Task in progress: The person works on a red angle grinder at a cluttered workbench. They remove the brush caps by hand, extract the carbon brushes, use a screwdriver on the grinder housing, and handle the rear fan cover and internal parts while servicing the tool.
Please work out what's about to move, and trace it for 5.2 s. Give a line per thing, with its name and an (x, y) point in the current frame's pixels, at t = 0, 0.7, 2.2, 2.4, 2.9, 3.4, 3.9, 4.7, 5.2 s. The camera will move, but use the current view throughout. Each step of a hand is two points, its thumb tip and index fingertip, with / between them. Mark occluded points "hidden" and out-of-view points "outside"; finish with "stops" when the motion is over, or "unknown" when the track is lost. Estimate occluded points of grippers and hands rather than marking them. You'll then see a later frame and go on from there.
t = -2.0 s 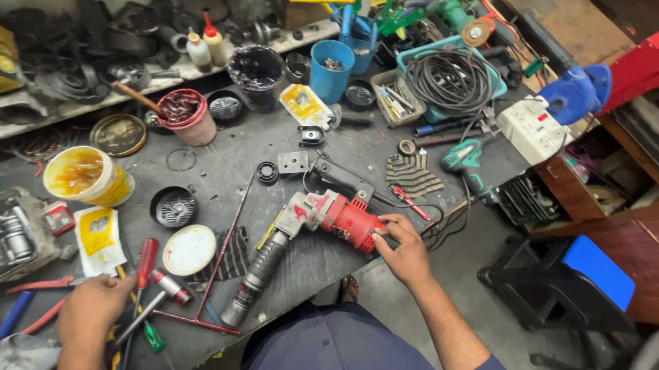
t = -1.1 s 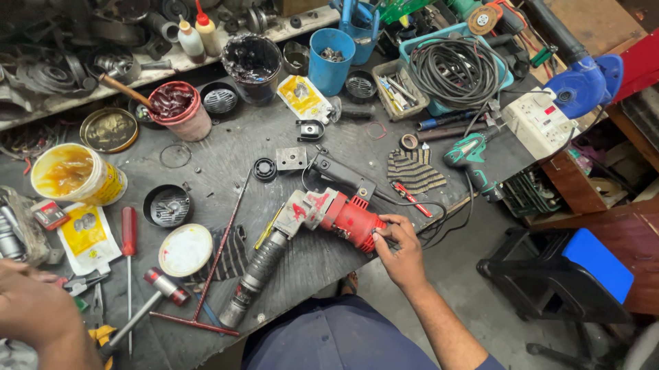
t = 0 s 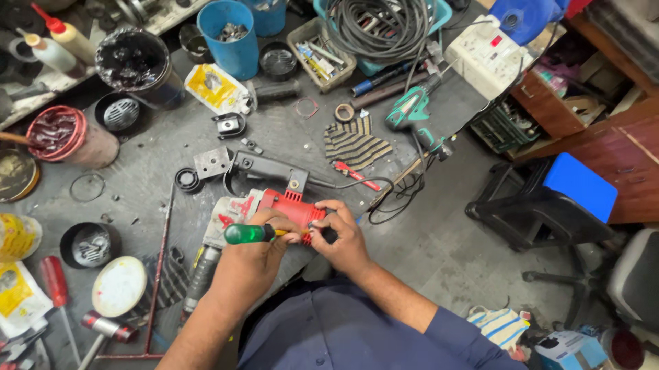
red angle grinder: (270, 207) (259, 203) (262, 205) (265, 208) (268, 206) (268, 206) (268, 206) (285, 234) (268, 218)
green-handled screwdriver with yellow shaft: (270, 233) (298, 222) (311, 233) (323, 242) (211, 173) outside (67, 311) (38, 327) (38, 327)
left hand: (294, 236)/(294, 234) (311, 230)/(307, 222) (317, 235)/(321, 217) (318, 243)/(328, 223) (214, 216)/(230, 201) outside (77, 321)/(62, 320) (262, 304)/(244, 259) (254, 292)/(238, 256)
right hand: (312, 232)/(320, 225) (311, 233)/(319, 226) (312, 234)/(307, 224) (319, 234)/(310, 228) (314, 232)/(311, 212) (322, 235)/(318, 217) (319, 237)/(323, 209) (284, 240)/(298, 194) (248, 203)/(251, 134)

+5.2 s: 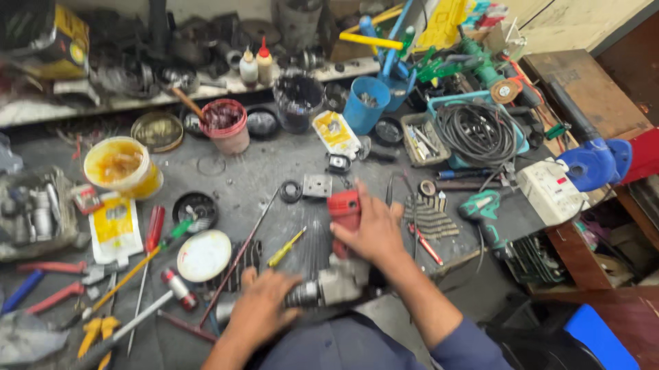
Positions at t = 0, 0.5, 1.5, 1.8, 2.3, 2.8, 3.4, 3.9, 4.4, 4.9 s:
left hand: (299, 316)/(301, 277) (197, 221)/(189, 214) (320, 228)/(326, 217) (326, 223)/(330, 202) (326, 224)/(335, 188) (324, 223)/(332, 188) (327, 226)/(323, 218) (333, 227)/(332, 216) (330, 229)/(329, 220) (327, 232)/(326, 220)
right hand: (332, 233)/(361, 180) (334, 247)/(355, 198) (326, 245)/(344, 205) stops

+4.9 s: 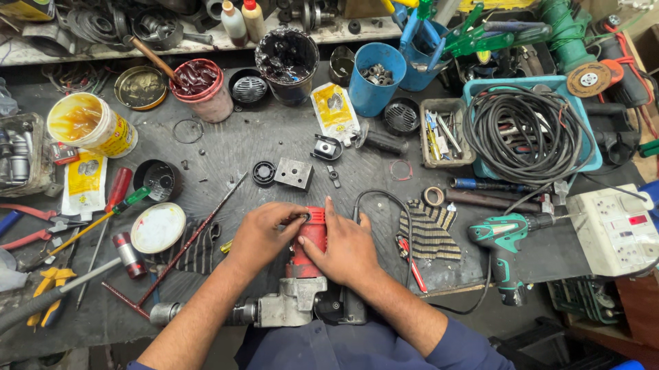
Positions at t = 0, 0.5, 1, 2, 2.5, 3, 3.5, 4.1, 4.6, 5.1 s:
left hand: (302, 224)/(304, 210) (302, 226)/(303, 214) (305, 229)/(307, 218) (308, 240)/(310, 214) (305, 249)/(311, 231) (302, 243)/(307, 230) (295, 231)/(311, 218) (318, 232)/(323, 215) (321, 223)/(322, 217) (322, 225)/(323, 217)
right hand: (303, 242)/(334, 198) (304, 244)/(335, 199) (307, 251)/(336, 203) (310, 265)/(339, 211) (308, 267)/(338, 214) (307, 258)/(337, 208) (308, 246)/(338, 197) (323, 237)/(347, 194) stops

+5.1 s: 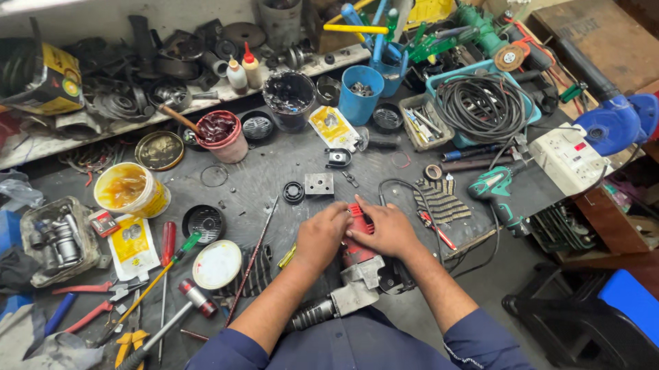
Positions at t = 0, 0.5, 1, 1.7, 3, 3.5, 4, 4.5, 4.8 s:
left hand: (349, 223)/(347, 216) (345, 221)/(338, 214) (340, 229)/(338, 220) (323, 231)/(328, 222) (337, 225)/(334, 222) (335, 231)/(334, 224) (329, 234)/(331, 225) stops
right hand: (349, 236)/(358, 194) (345, 239)/(356, 197) (338, 242)/(351, 201) (332, 245)/(342, 199) (343, 249)/(349, 202) (341, 240)/(347, 198) stops

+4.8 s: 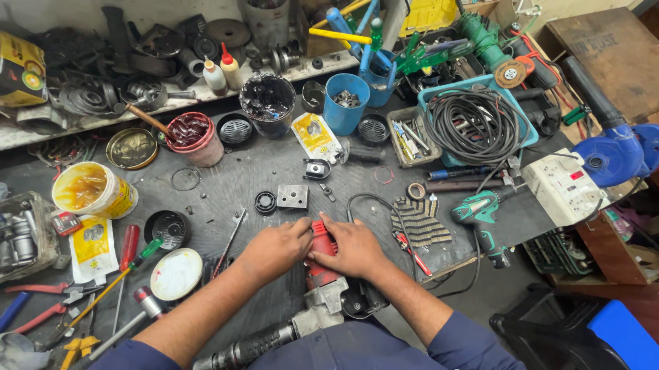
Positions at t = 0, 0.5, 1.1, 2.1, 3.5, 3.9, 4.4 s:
small black brush cap: hidden hidden hidden hidden (252, 216) (300, 273) (302, 283)
left hand: (306, 249)/(302, 242) (304, 252)/(308, 238) (307, 245)/(308, 231) (240, 210)/(251, 198) (265, 210)/(258, 205) (310, 273)/(305, 266) (313, 281)/(309, 274)
right hand: (312, 257)/(324, 211) (312, 258)/(324, 212) (311, 255)/(324, 211) (312, 251)/(322, 208) (313, 247)/(323, 212) (315, 232)/(312, 218) (315, 229)/(324, 226)

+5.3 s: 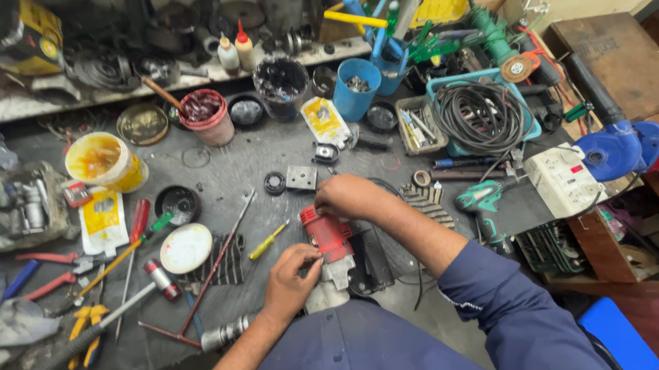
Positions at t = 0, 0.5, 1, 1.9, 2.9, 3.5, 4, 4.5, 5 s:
red angle grinder: (334, 249) (334, 249) (334, 249) (329, 251) (322, 258) (320, 259) (318, 259) (320, 257) (326, 257)
small yellow screwdriver: (269, 241) (269, 241) (269, 241) (284, 209) (288, 226) (285, 227) (284, 229) (279, 230) (257, 242)
small black brush cap: (310, 261) (310, 259) (286, 246) hidden hidden hidden hidden hidden hidden
left hand: (320, 262)/(316, 255) (318, 261)/(316, 253) (291, 249)/(291, 239) (281, 217)/(277, 214) (292, 228)/(281, 228) (290, 230)/(278, 231) (293, 232)/(281, 231) (286, 232)/(276, 230) (241, 243)/(237, 234)
right hand: (323, 214)/(322, 210) (324, 213)/(327, 209) (334, 222)/(326, 215) (311, 223)/(312, 188) (295, 225)/(299, 207) (295, 226)/(299, 208) (297, 226)/(300, 208) (301, 226)/(303, 203) (318, 224)/(314, 213)

